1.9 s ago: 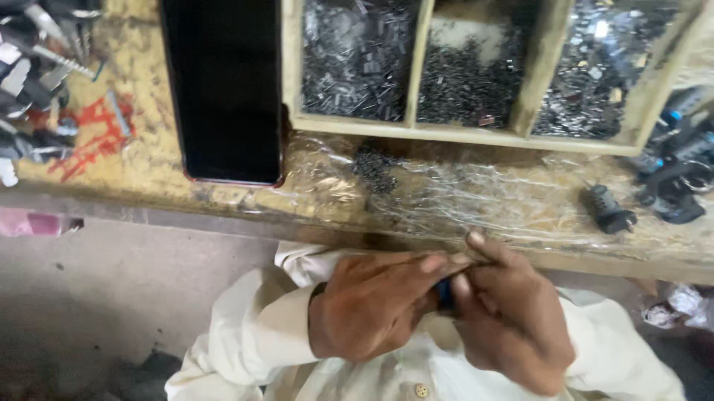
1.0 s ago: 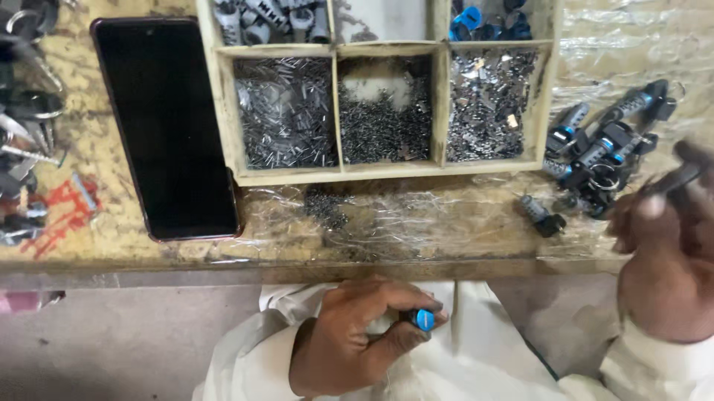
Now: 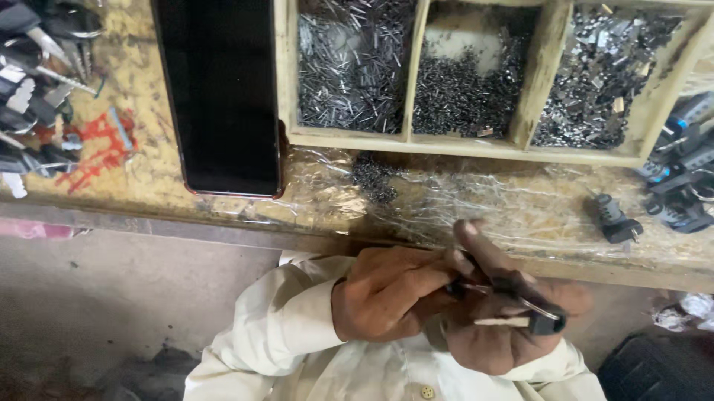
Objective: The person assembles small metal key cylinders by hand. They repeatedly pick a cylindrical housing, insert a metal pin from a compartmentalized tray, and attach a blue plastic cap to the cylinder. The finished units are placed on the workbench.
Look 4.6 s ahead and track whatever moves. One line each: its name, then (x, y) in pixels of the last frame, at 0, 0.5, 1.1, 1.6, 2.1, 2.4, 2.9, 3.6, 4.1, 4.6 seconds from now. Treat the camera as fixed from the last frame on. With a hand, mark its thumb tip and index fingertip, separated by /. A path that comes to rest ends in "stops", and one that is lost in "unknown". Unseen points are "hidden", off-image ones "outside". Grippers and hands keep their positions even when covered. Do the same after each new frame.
black-headed keys on a ring: (522, 305) (700, 288) hidden hidden hidden hidden hidden hidden hidden hidden
small stack of metal lock wafers: hidden hidden hidden hidden (425, 316) (413, 293) (405, 291) (417, 282) (463, 293) (469, 293)
left hand: (457, 299)/(445, 276) (452, 313)/(429, 218) (456, 298)/(451, 234) (456, 360)/(465, 333) (420, 315)/(410, 308) (413, 306)/(398, 293) (395, 294)/(400, 281) (407, 292)/(408, 280) (452, 300)/(446, 288) (459, 299)/(456, 293)
right hand: (536, 271)/(474, 244) (626, 248)/(643, 209) (614, 140)/(613, 114) (488, 304)/(506, 296) (465, 249)/(460, 223) (467, 259)/(452, 215) (464, 239)/(463, 216) (518, 283)/(521, 276) (481, 298)/(484, 286) (491, 292)/(489, 285)

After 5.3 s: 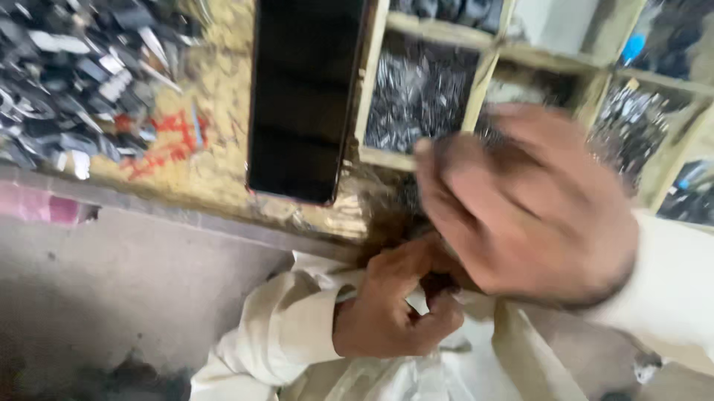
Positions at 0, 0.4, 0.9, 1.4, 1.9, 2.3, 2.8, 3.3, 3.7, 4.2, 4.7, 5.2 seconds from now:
small stack of metal lock wafers: hidden hidden hidden (451, 296) (485, 310) (490, 325) (493, 332) (496, 336) (491, 333) (480, 329) stops
left hand: (449, 302)/(447, 284) (454, 250)/(441, 249) (444, 245)/(440, 238) (445, 291)/(450, 286) (475, 311)/(477, 308) (484, 327)/(481, 322) (482, 333)/(480, 326) (484, 338)/(483, 329) (477, 339)/(478, 328) (469, 336)/(473, 328) (462, 331)/(467, 324) (467, 330)/(469, 323)
right hand: (467, 194)/(445, 166) (440, 140)/(435, 121) (439, 126)/(432, 110) (504, 286)/(520, 289) (461, 336)/(502, 325) (460, 364)/(509, 335) (481, 333)/(502, 332) (487, 335)/(513, 332) (488, 349)/(509, 332) (479, 345)/(506, 338) (484, 344)/(504, 322) (482, 344)/(507, 324)

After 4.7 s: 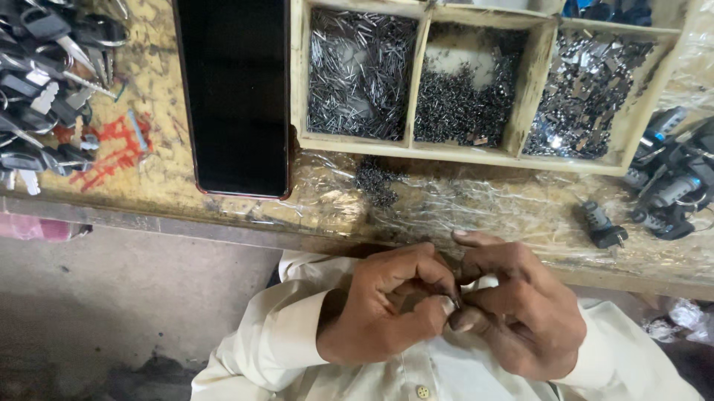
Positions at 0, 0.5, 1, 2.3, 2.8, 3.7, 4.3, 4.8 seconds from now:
small stack of metal lock wafers: (456, 304) (462, 307) (428, 274) (435, 314) (450, 314) hidden hidden hidden
hollow grey cylinder housing: hidden hidden hidden (466, 297) (472, 321) (466, 327) (461, 308) (456, 290)
left hand: (443, 311)/(448, 304) (448, 310)/(450, 302) (424, 276)/(429, 262) (423, 315)/(429, 314) (437, 325)/(435, 312) (451, 321)/(445, 311) (473, 307)/(481, 283) (454, 308)/(455, 297)
right hand: (464, 322)/(484, 299) (466, 323)/(490, 299) (510, 122)/(493, 83) (470, 314)/(475, 275) (485, 326)/(465, 296) (479, 326)/(474, 301) (466, 291)/(497, 282) (477, 312)/(479, 287)

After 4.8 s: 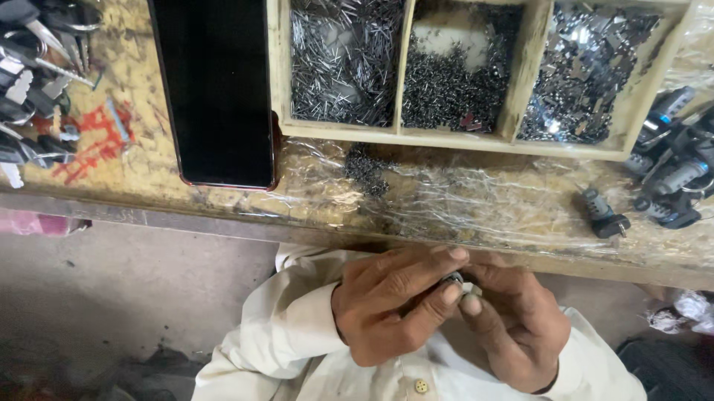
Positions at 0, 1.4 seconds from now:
left hand: (449, 301)/(450, 290) (437, 279)/(459, 277)
right hand: (475, 304)/(478, 279) outside

